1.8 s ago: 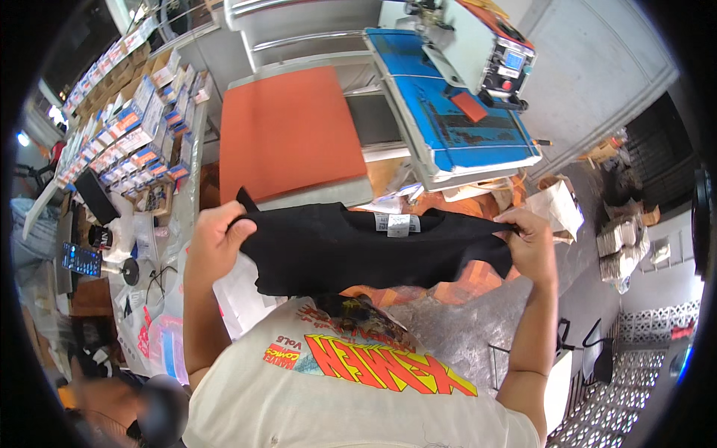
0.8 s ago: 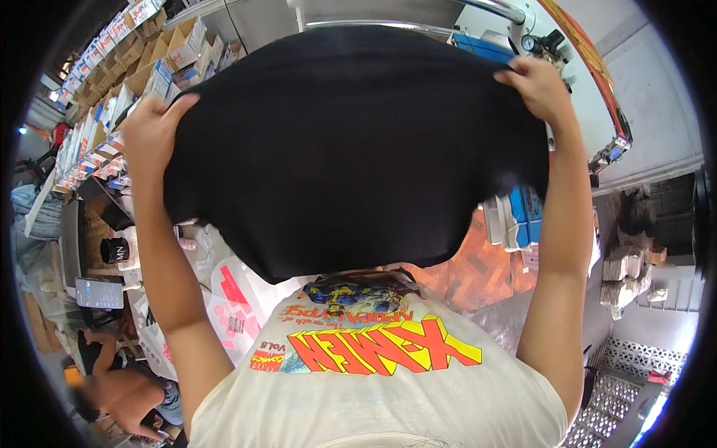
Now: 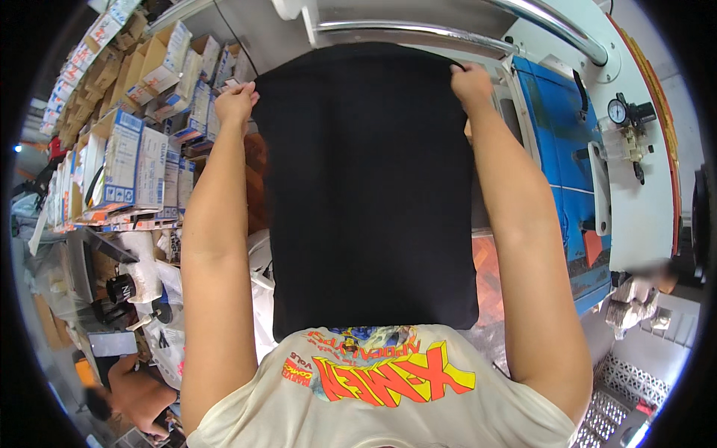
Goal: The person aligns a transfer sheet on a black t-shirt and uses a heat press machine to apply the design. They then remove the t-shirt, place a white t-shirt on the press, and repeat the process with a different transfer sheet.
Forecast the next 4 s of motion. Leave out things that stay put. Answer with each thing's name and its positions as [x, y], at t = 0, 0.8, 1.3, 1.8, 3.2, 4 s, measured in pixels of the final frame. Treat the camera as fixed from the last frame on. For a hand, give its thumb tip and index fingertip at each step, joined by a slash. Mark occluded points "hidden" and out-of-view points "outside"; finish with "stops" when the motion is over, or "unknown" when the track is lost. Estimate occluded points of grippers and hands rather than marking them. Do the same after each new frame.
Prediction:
black t-shirt: [370, 190] [369, 214] [374, 226] [365, 250] [373, 184] [368, 181]
left hand: [251, 81]/[252, 85] [281, 205]/[264, 185] [269, 293]/[277, 290] [270, 293]/[280, 288] [273, 119]/[290, 121] [259, 108]/[259, 116]
right hand: [450, 67]/[460, 67] [463, 203]/[476, 191] [485, 270]/[476, 273] [490, 269]/[480, 266] [461, 108]/[449, 109] [479, 105]/[470, 111]

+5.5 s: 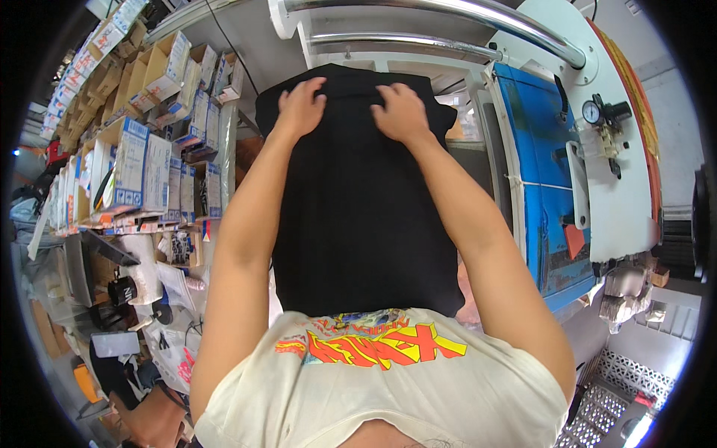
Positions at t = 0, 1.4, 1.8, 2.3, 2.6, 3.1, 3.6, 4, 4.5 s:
black t-shirt: [361, 190] [360, 218] stops
Magic Shop transfer sheet: hidden [225, 386] [230, 372] [221, 394] [181, 387] [336, 179] [364, 208] [354, 193] [324, 196]
black-handled scissors: hidden hidden hidden hidden hidden [643, 244] [436, 294] [431, 284] [433, 299]
left hand: [318, 95]/[321, 86] [235, 338]/[234, 337] [260, 399]/[263, 395] [218, 413]/[218, 414] [176, 358]/[173, 360] [349, 247]/[350, 247] [278, 335]/[271, 320] [352, 241]/[332, 209] [379, 245]/[381, 222]
right hand: [378, 104]/[382, 89] [653, 155]/[654, 150] [629, 161]/[634, 156] [637, 177]/[644, 169] unknown

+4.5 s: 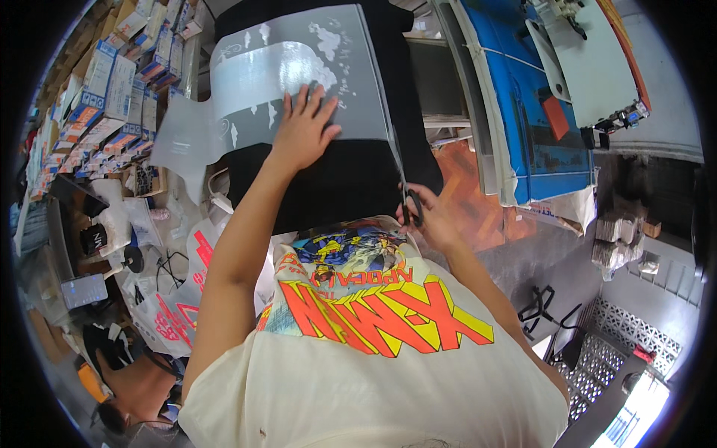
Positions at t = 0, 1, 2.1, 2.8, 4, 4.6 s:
Magic Shop transfer sheet: [274, 81] [293, 78] [290, 101] [274, 116] [287, 135] [338, 139]
black-handled scissors: [406, 188] [388, 179] [391, 133] [400, 63] [331, 142] [424, 215]
left hand: [336, 126]/[336, 102] [368, 145]/[371, 135] [373, 172]/[384, 164] [349, 167]/[324, 129] [279, 206]/[262, 191] [335, 187]/[328, 150]
right hand: [405, 203]/[399, 187] [383, 194]/[384, 187] [391, 138]/[383, 137] [380, 84]/[398, 68] [339, 172]/[351, 136] [412, 231]/[421, 216]

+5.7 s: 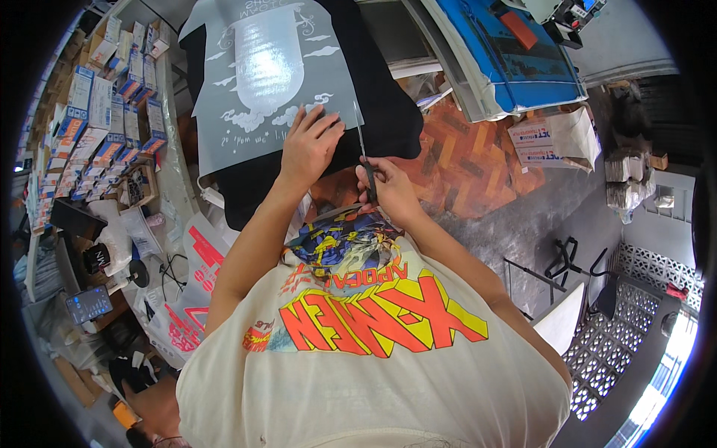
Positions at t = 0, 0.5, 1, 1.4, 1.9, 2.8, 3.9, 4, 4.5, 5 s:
Magic Shop transfer sheet: [269, 67] [271, 70] [272, 81] [271, 85] [270, 91] [270, 100] [265, 113] [272, 113] [232, 119] [257, 119]
black-handled scissors: [364, 159] [366, 151] [367, 132] [367, 126] [367, 122] [358, 92] [303, 89] [315, 83] [352, 136] [332, 161]
left hand: [337, 134]/[340, 125] [342, 133]/[351, 121] [345, 149]/[354, 134] [347, 157]/[354, 139] [345, 160]/[355, 145] [335, 191]/[339, 177] [271, 250]/[277, 247] [271, 250]/[277, 246] [266, 162]/[263, 139] [312, 144]/[298, 104]
right hand: [358, 170]/[359, 164] [358, 159]/[359, 158] [362, 139]/[358, 140] [366, 133]/[356, 131] [367, 128]/[355, 127] [348, 92]/[348, 99] [326, 114]/[310, 88] [334, 106]/[318, 73] [346, 165]/[355, 143] [327, 173]/[329, 162]

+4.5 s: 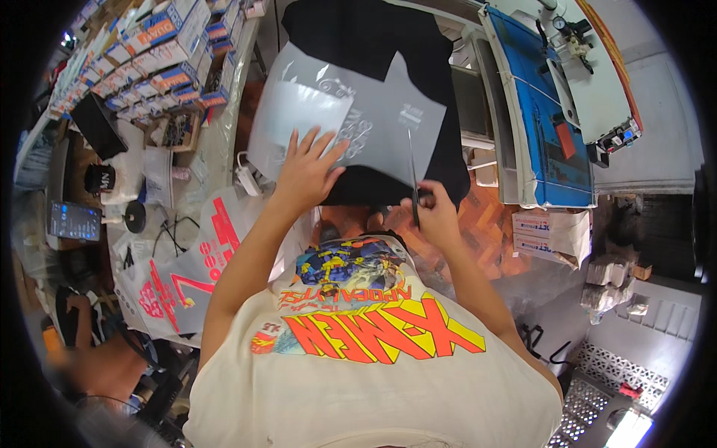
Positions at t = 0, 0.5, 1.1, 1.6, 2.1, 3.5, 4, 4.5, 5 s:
Magic Shop transfer sheet: [319, 118] [334, 128] [334, 131] [334, 133] [332, 149] [331, 97] [326, 96] [337, 101] [342, 88]
black-handled scissors: [414, 181] [387, 195] [390, 193] [393, 181] [404, 132] [377, 93] [381, 99] [420, 150] [403, 225]
film offcut with small printed label: hidden hidden hidden hidden [433, 137] [433, 146] [311, 226] hidden hidden
left hand: [334, 171]/[338, 150] [372, 173]/[375, 133] unknown
right hand: [402, 203]/[413, 187] [381, 204]/[381, 195] [383, 200]/[385, 192] [387, 186]/[385, 183] [400, 134]/[397, 136] [382, 112]/[386, 81] [391, 120]/[384, 92] [406, 168]/[421, 143] [404, 244]/[404, 225]

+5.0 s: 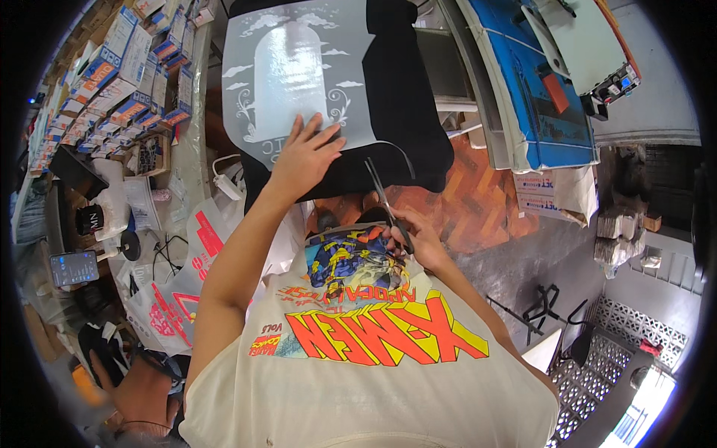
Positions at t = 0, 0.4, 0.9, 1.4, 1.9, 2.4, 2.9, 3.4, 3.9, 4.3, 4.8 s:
Magic Shop transfer sheet: [294, 76] [290, 88] [291, 89] [295, 92] [294, 98] [294, 96] [295, 108] [288, 121] [286, 102] [278, 99] [278, 99]
black-handled scissors: [387, 207] [378, 186] [376, 191] [374, 171] [374, 154] [374, 151] [374, 133] [377, 83] [389, 81] [434, 185] [385, 233]
thin film sliver: hidden hidden [411, 174] [411, 174] [411, 174] [411, 174] [411, 174] [411, 174] [411, 174] [403, 179] [391, 256]
small tapered film offcut: hidden hidden hidden hidden hidden hidden hidden hidden [384, 41] [384, 41] [388, 198]
left hand: [335, 156]/[341, 141] [330, 159]/[338, 149] [352, 156]/[360, 141] [356, 162]/[366, 147] [361, 161]/[368, 147] [357, 164]/[366, 149] [356, 181]/[367, 167] [355, 216]/[366, 194] [335, 170]/[317, 137] [382, 178]/[385, 169] [369, 230]/[366, 230]
right hand: [390, 228]/[388, 207] [369, 199]/[374, 183] [366, 202]/[370, 187] [363, 172]/[366, 162] [371, 161]/[365, 148] [373, 163]/[366, 147] [373, 141]/[365, 131] [373, 88]/[367, 87] [382, 84]/[383, 89] [435, 206]/[428, 184] [410, 263]/[386, 229]

